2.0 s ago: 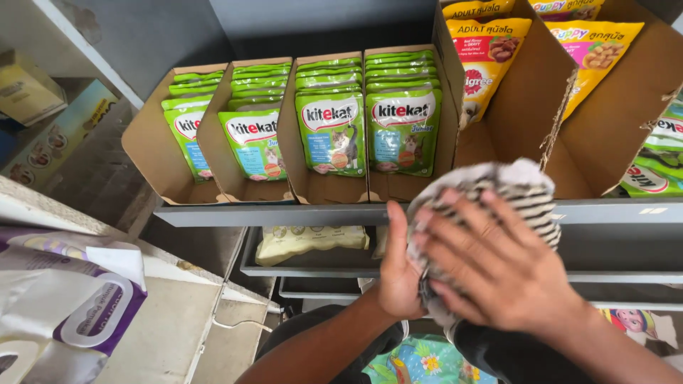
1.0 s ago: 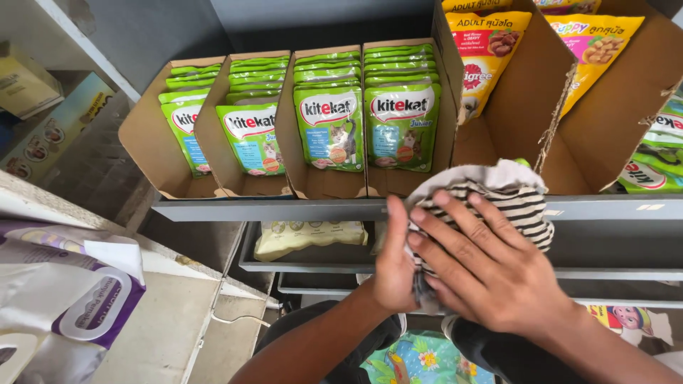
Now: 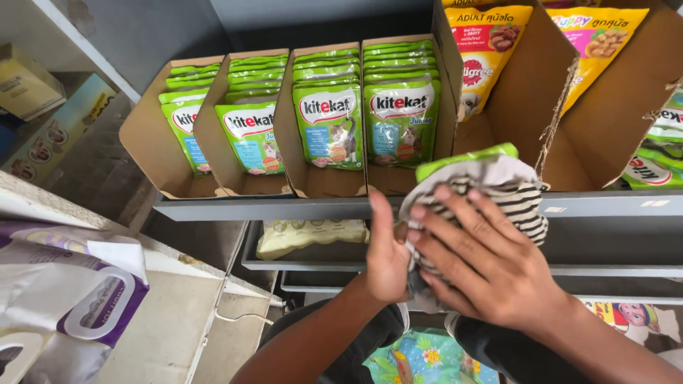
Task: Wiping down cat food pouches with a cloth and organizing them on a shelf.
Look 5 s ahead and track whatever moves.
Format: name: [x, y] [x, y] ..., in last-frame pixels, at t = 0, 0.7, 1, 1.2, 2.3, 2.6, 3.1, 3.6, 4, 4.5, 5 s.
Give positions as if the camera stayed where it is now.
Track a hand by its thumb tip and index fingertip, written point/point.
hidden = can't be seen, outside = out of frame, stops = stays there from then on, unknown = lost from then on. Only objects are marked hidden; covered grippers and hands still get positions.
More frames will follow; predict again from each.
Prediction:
black and white striped cloth: [475, 224] [476, 224] [468, 217] [489, 206] [511, 242] [597, 181] [583, 224] [555, 222] [530, 220] [519, 201] [512, 213]
green Kitekat pouch: [464, 169] [452, 173] [449, 165] [442, 183] [450, 187] [446, 185] [498, 201] [483, 207] [473, 190] [456, 183] [478, 167]
left hand: [372, 202]/[442, 196] [380, 203]/[453, 193] [367, 196]/[443, 186] [389, 200]/[477, 200] [427, 200]/[453, 183] [405, 195]/[442, 162] [430, 219]/[532, 206] [409, 222]/[523, 207] [405, 206]/[501, 196] [389, 206]/[483, 182] [395, 206]/[466, 195]
right hand: [429, 266]/[421, 222] [426, 271]/[416, 228] [423, 273]/[409, 222] [440, 247]/[449, 184] [509, 222]/[507, 200] [595, 206]/[635, 149] [498, 309]/[513, 204] [498, 275]/[523, 198] [471, 266]/[485, 206] [464, 248]/[485, 181] [455, 260]/[452, 206]

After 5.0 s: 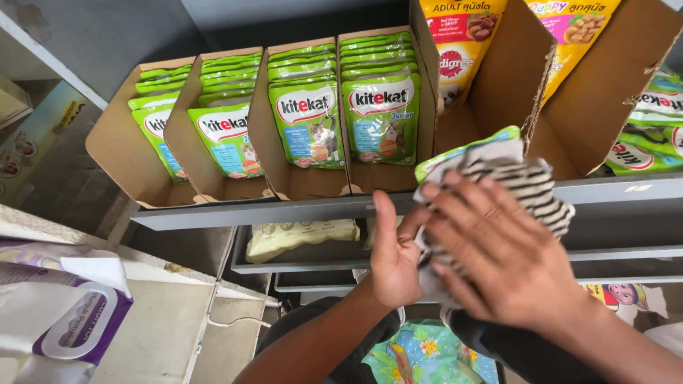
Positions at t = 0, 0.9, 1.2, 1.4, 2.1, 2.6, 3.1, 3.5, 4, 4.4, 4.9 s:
black and white striped cloth: [493, 208] [492, 213] [493, 208] [492, 213] [497, 217] [501, 203] [487, 211] [470, 218] [478, 213] [468, 224] [448, 246]
green Kitekat pouch: [459, 160] [440, 170] [434, 177] [528, 148] [465, 168] [435, 180] [457, 161] [416, 158] [385, 157] [394, 161] [401, 157]
left hand: [375, 204]/[447, 190] [365, 206]/[450, 177] [363, 207]/[453, 173] [391, 204]/[464, 200] [377, 217]/[456, 197] [374, 205]/[464, 173] [384, 204]/[453, 192] [354, 199]/[408, 160] [340, 177]/[387, 128] [350, 181]/[398, 136] [356, 177]/[397, 144]
right hand: [437, 259]/[431, 203] [432, 256]/[440, 192] [438, 252]/[450, 182] [432, 272]/[423, 218] [436, 270]/[450, 212] [447, 246]/[465, 182] [432, 266]/[432, 205] [429, 273]/[423, 217] [439, 253]/[439, 196] [434, 263]/[433, 207] [448, 299]/[436, 238]

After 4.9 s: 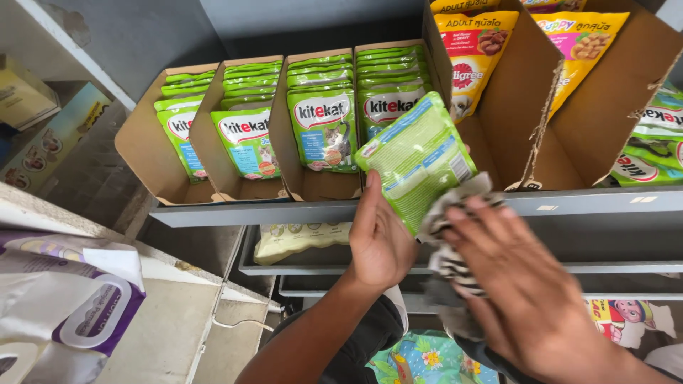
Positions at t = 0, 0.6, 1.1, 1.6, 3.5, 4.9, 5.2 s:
black and white striped cloth: [461, 245] [491, 207] [486, 206] [492, 239] [493, 232] [528, 261] [515, 228]
green Kitekat pouch: [416, 162] [430, 175] [440, 184] [446, 191] [450, 170] [478, 174] [470, 157]
left hand: [374, 180]/[412, 150] [386, 203]/[473, 202] [369, 202]/[464, 174] [406, 236]/[444, 172] unknown
right hand: [460, 297]/[450, 237] [446, 259]/[449, 195] [447, 246]/[461, 182] [472, 232]/[493, 183] [485, 200]/[458, 202] [519, 216]/[505, 207] [522, 196]/[518, 178]

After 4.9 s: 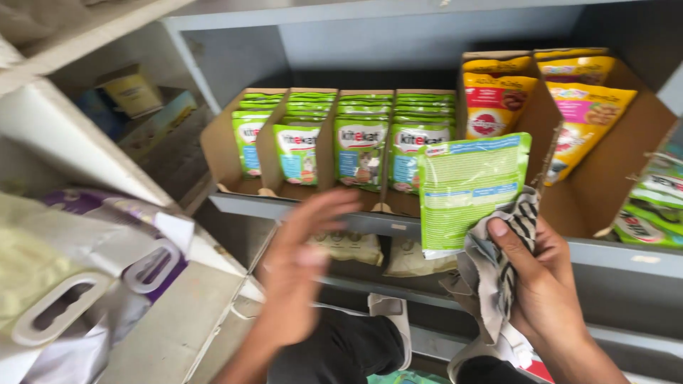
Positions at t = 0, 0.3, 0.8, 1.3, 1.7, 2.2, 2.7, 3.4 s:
black and white striped cloth: [502, 267] [499, 242] [470, 208] [462, 219] [474, 209] [471, 215] [463, 222] [517, 237]
green Kitekat pouch: [472, 192] [467, 178] [423, 184] [429, 188] [433, 187] [437, 184] [429, 191] [469, 194]
left hand: [308, 256]/[323, 203] [438, 184]/[458, 167] [429, 239]/[426, 203] [394, 210]/[455, 206] [395, 211]/[458, 202] [374, 203]/[452, 185] [391, 215]/[447, 207] [427, 213]/[431, 178]
right hand: [499, 229]/[490, 221] [506, 216]/[507, 202] [424, 254]/[438, 209] [427, 259]/[426, 214] [440, 250]/[442, 203] [436, 248]/[451, 196] [432, 259]/[432, 213] [504, 227]/[504, 218]

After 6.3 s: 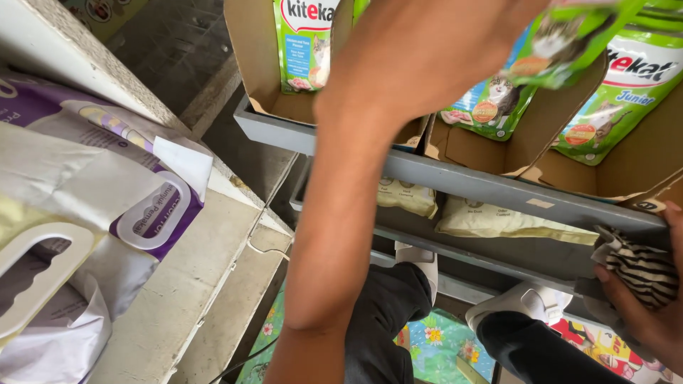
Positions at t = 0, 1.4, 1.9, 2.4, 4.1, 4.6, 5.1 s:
black and white striped cloth: [635, 272] [653, 283] hidden hidden hidden hidden outside
green Kitekat pouch: [566, 37] [506, 61] [473, 107] stops
green Kitekat pouch: hidden hidden hidden hidden outside outside [640, 251]
left hand: [528, 30]/[512, 24] [519, 136]/[503, 142] outside outside outside [661, 224]/outside [555, 233]/[635, 227]
right hand: [609, 275]/[670, 208] [622, 284]/[664, 211] unknown

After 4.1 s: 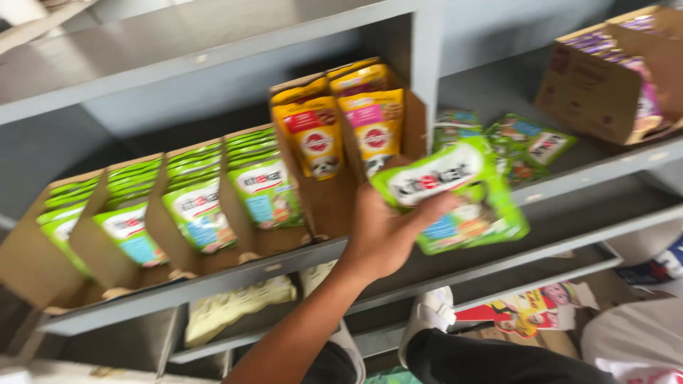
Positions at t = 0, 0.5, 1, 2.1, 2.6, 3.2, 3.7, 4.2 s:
black and white striped cloth: hidden hidden [328, 236] [304, 259] [305, 253] [311, 248] [302, 263] [304, 253]
green Kitekat pouch: [454, 197] [338, 238] [310, 249] [276, 236] [280, 224] [281, 226] [281, 227] [281, 236]
left hand: [449, 203]/[444, 184] [286, 233]/[328, 213] [267, 265]/[305, 237] [241, 276]/[286, 248] [230, 279]/[286, 241] [238, 276]/[307, 233] [233, 281]/[286, 247] [246, 281]/[297, 246]

